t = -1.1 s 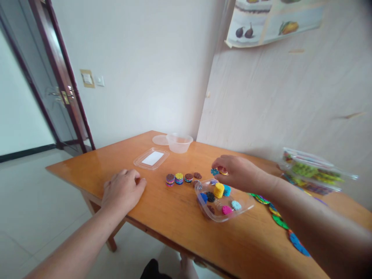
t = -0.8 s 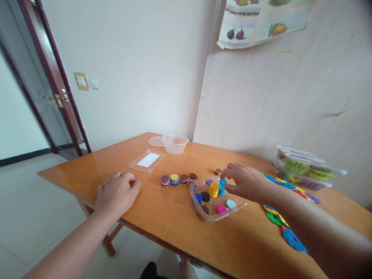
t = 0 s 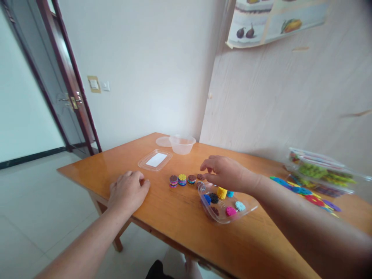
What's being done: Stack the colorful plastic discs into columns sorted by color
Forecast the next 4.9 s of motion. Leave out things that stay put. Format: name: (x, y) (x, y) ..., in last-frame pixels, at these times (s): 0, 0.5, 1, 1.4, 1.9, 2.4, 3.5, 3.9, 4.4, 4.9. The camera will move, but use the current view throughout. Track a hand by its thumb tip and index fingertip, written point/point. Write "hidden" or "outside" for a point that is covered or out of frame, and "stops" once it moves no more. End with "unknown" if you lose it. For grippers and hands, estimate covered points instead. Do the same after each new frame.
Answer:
brown plastic disc: (173, 178) (173, 178) (191, 171) (215, 196) (214, 209) (214, 209) hidden hidden hidden hidden
right hand: (205, 176)/(203, 172) (172, 183)/(175, 175) (193, 177)/(191, 175) (224, 200)/(218, 199) (223, 203)/(217, 204) (197, 180)/(194, 174) (225, 211)/(221, 211) (221, 199)/(221, 206) (223, 201)/(222, 209) (225, 205)/(217, 211)

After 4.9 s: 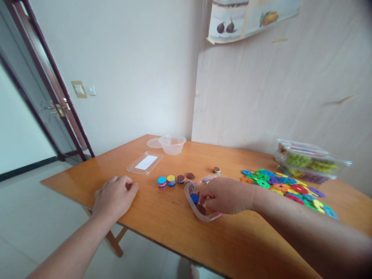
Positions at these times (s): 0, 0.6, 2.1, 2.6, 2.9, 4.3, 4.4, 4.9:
brown plastic disc: (180, 177) (180, 177) (180, 177) (181, 178) (189, 177) (203, 208) (203, 208) hidden
brown plastic disc: hidden hidden hidden hidden (179, 179) (180, 177) (182, 174) (201, 204)
right hand: (211, 202)/(205, 209) (211, 202)/(214, 210) (185, 180)/(185, 174) (186, 182)/(184, 180) (195, 183)/(192, 180) (184, 182)/(185, 180) (186, 180)/(185, 177) (212, 207)/(207, 206)

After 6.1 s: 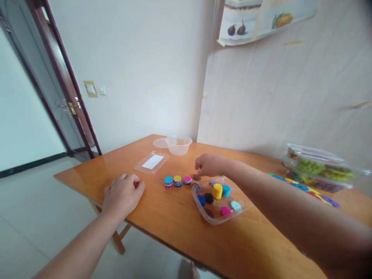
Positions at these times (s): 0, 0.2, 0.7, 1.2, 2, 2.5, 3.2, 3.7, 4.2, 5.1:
brown plastic disc: (196, 177) (195, 176) (200, 171) (209, 200) (211, 213) (211, 213) hidden hidden hidden hidden
brown plastic disc: hidden hidden (196, 177) (196, 177) (196, 177) (196, 177) (196, 177) (197, 177) (209, 187) (214, 218)
right hand: (200, 176)/(198, 171) (198, 180)/(196, 174) (201, 180)/(200, 174) (218, 209)/(212, 209) (198, 180)/(197, 177) (210, 195)/(207, 189) (205, 174)/(201, 171) (198, 180)/(199, 175) (212, 197)/(210, 190) (230, 222)/(224, 222)

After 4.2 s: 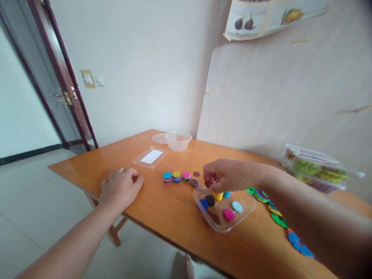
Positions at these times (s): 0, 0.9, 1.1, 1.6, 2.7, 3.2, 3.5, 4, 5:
brown plastic disc: (208, 183) (212, 214) (212, 214) (210, 215) (210, 215) (210, 215) (210, 215) hidden hidden
brown plastic disc: (196, 174) (196, 174) (196, 174) (196, 174) (196, 173) (196, 173) (200, 169) (210, 210) (211, 215)
right hand: (211, 193)/(210, 186) (229, 217)/(222, 217) (227, 217)/(223, 219) (221, 213)/(215, 212) (196, 178)/(198, 173) (200, 178)/(198, 173) (202, 170)/(201, 170) (219, 207)/(212, 209) (196, 186)/(194, 179)

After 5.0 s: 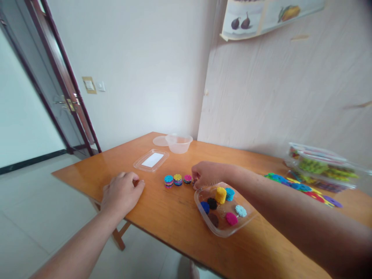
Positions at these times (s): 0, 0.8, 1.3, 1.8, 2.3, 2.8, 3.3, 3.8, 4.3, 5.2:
brown plastic disc: (196, 184) (213, 198) (212, 218) (212, 218) (212, 218) hidden hidden hidden hidden hidden
brown plastic disc: hidden hidden hidden (224, 170) (225, 168) (214, 213) (215, 214) stops
right hand: (198, 189)/(195, 182) (219, 197)/(216, 198) (222, 186)/(218, 186) (223, 171)/(225, 170) (225, 170)/(226, 168) (222, 210)/(216, 215) (224, 209)/(218, 219) (221, 210)/(210, 206) (255, 197)/(241, 192) outside

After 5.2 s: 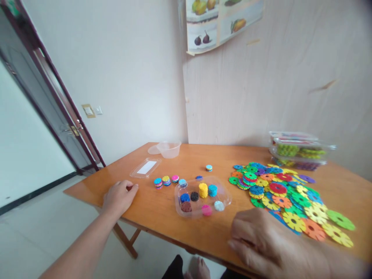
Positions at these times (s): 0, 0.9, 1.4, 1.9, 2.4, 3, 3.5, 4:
pale blue plastic disc: (209, 167) (209, 167) (209, 167) (209, 167) (210, 166) (207, 162) (216, 186) (220, 202)
left hand: (137, 185)/(133, 189) (137, 186)/(131, 188) (176, 162)/(173, 161) (200, 166)/(199, 162) (211, 170)/(209, 167) (208, 167)/(208, 163) (217, 192)/(218, 187) (214, 201)/(220, 200)
right hand: (234, 244)/(243, 253) (238, 239)/(243, 247) (237, 234)/(240, 241) (240, 233)/(243, 242) stops

